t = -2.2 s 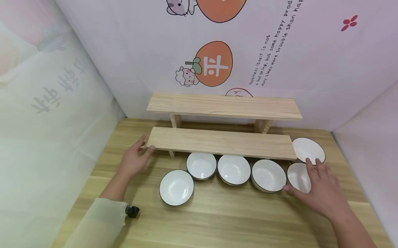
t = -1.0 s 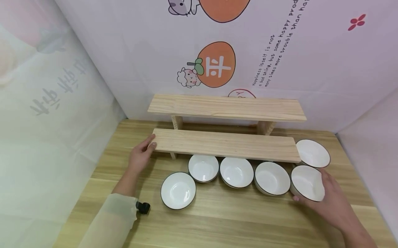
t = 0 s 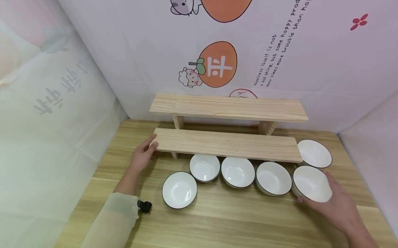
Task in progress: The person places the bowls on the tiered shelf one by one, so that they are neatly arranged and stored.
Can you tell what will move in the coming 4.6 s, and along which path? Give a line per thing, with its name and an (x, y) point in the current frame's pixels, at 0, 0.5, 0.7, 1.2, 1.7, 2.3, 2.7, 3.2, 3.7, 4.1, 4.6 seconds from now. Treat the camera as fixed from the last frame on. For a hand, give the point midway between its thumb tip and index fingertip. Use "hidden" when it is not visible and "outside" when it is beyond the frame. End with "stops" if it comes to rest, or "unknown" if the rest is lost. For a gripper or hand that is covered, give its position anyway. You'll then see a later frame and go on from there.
white bowl with black rim: (312, 185) (315, 181) (316, 179) (316, 176) (313, 171) (307, 164) (300, 160) (292, 156) (281, 151) (272, 147) (263, 142)
right hand: (318, 184) (315, 182) (316, 180) (321, 175) (320, 171) (314, 163) (306, 160) (298, 155) (287, 150) (279, 146) (268, 140)

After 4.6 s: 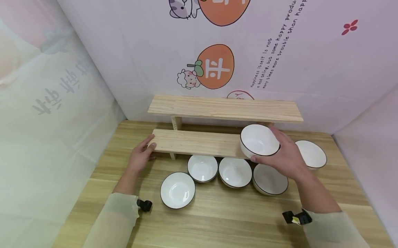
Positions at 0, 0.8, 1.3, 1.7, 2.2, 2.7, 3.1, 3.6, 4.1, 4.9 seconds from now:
white bowl with black rim: (259, 142) (246, 135) (239, 128) (234, 122) (227, 116) (218, 112) (209, 108) (197, 106) (189, 101) (184, 100)
right hand: (265, 140) (249, 134) (244, 126) (240, 120) (232, 115) (222, 110) (213, 107) (202, 104) (194, 100) (190, 97)

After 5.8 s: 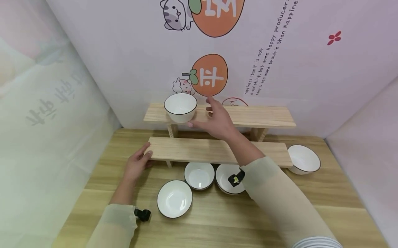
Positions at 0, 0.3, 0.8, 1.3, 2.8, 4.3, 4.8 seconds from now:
right hand: (202, 108) (210, 113) (226, 128) (242, 141) (275, 162) (308, 163) (311, 162)

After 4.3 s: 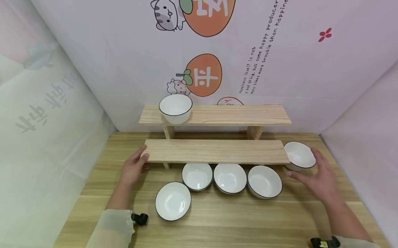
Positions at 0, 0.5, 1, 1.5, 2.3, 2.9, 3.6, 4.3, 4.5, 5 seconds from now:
white bowl with black rim: (300, 156) (300, 156) (300, 156) (300, 156) (300, 156) (309, 155) (311, 152) (307, 149) (304, 148) (298, 146)
right hand: (305, 160) (307, 159) (306, 158) (306, 156) (306, 156) (316, 155) (320, 152) (314, 149) (311, 149) (303, 147)

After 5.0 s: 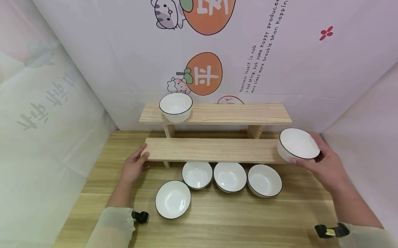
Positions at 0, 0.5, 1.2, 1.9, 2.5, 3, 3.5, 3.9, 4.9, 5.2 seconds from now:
white bowl with black rim: (298, 145) (289, 143) (272, 137) (259, 127) (249, 121) (238, 116) (229, 112) (223, 111) (213, 106) (212, 105)
right hand: (303, 147) (295, 143) (279, 137) (267, 127) (255, 120) (244, 115) (232, 111) (228, 109) (219, 105) (216, 104)

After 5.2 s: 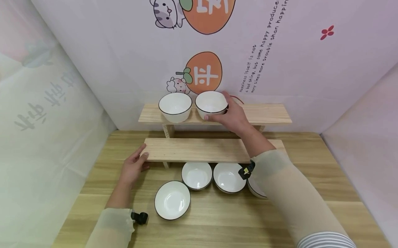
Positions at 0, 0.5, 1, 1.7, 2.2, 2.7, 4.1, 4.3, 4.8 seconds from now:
right hand: (216, 104) (222, 104) (227, 106) (236, 110) (241, 117) (247, 125) (264, 154) (266, 157) (270, 165)

